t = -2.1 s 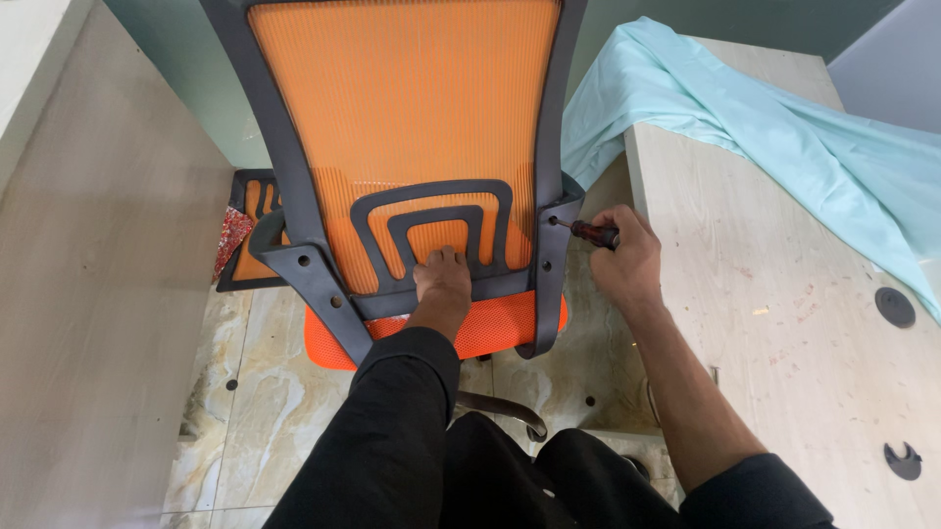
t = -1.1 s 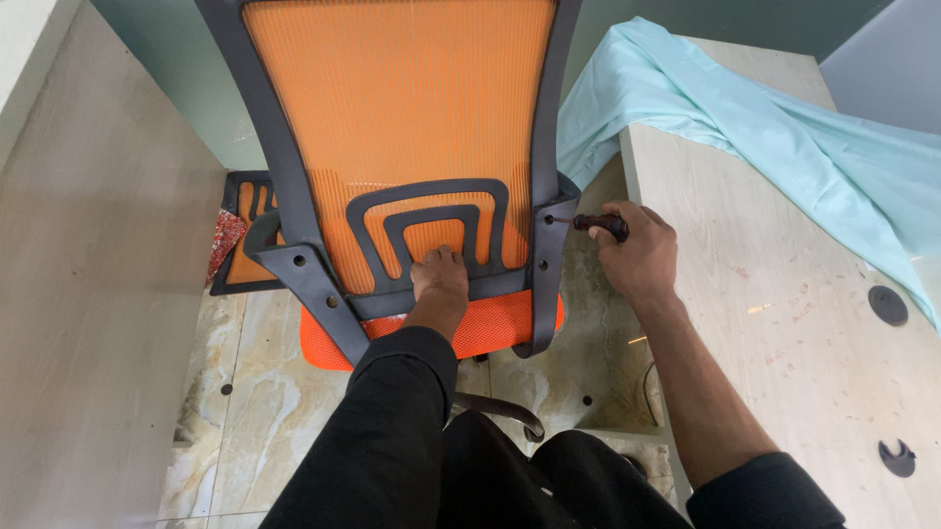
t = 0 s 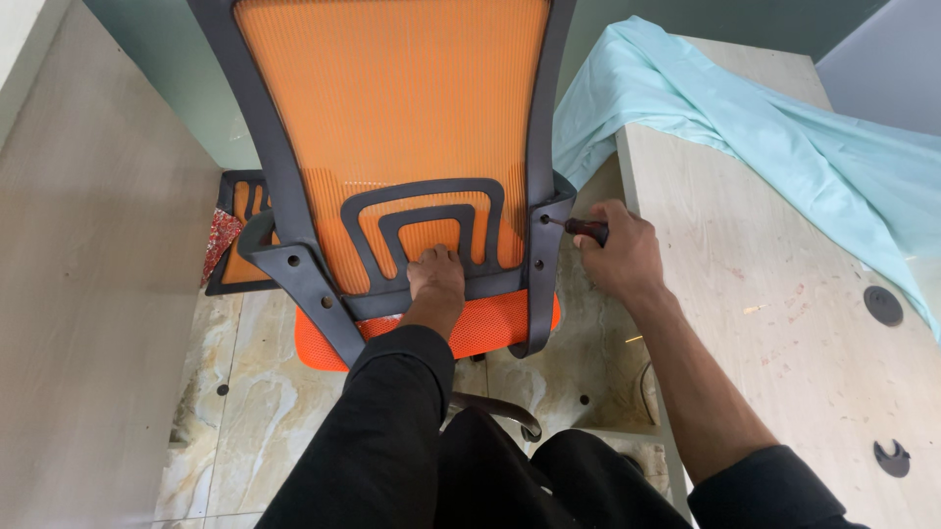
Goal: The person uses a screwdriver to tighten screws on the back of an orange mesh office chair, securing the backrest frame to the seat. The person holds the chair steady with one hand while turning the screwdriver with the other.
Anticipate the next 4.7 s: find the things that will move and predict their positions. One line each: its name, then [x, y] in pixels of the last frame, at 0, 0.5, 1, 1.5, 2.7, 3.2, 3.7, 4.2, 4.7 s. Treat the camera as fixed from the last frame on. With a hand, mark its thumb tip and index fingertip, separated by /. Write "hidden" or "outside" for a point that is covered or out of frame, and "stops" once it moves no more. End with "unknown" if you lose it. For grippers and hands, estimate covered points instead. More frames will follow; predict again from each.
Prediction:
right hand: [582, 239]/[596, 214] [573, 206]/[606, 196] [590, 209]/[610, 204] [596, 225]/[593, 211] [592, 222]/[610, 204] [582, 208]/[614, 191] [576, 240]/[584, 222] [583, 243]/[584, 229] [585, 224]/[604, 224]

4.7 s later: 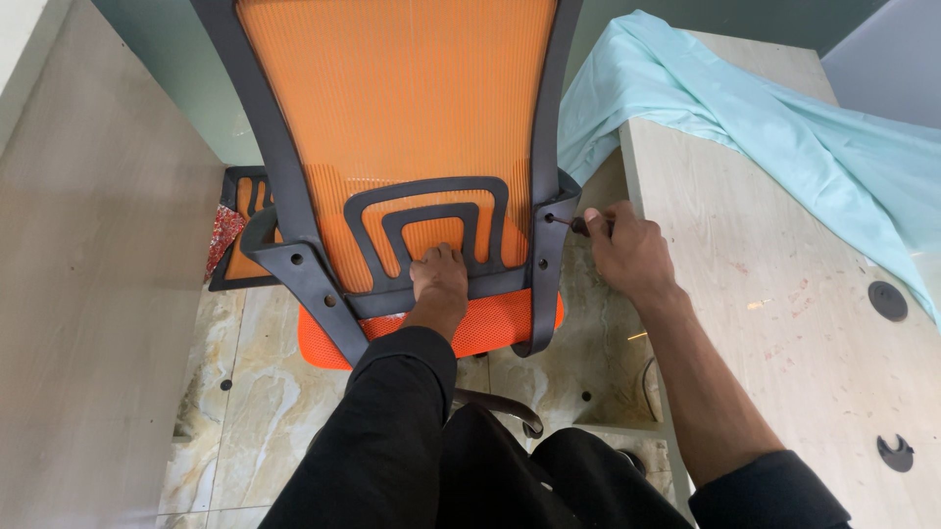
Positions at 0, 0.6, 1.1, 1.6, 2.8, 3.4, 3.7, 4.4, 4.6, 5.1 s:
screwdriver with dark red and black handle: [582, 226] [591, 229] [584, 221] [581, 224] [587, 215] [587, 215] [577, 217] [586, 211] stops
right hand: [590, 218]/[608, 218] [592, 244]/[597, 220] [592, 214]/[616, 207] [582, 222]/[604, 225] [589, 222]/[594, 200] [593, 219]/[606, 206] [569, 216]/[590, 211] [580, 209]/[607, 190] [593, 181]/[620, 194] [597, 218]/[602, 203]

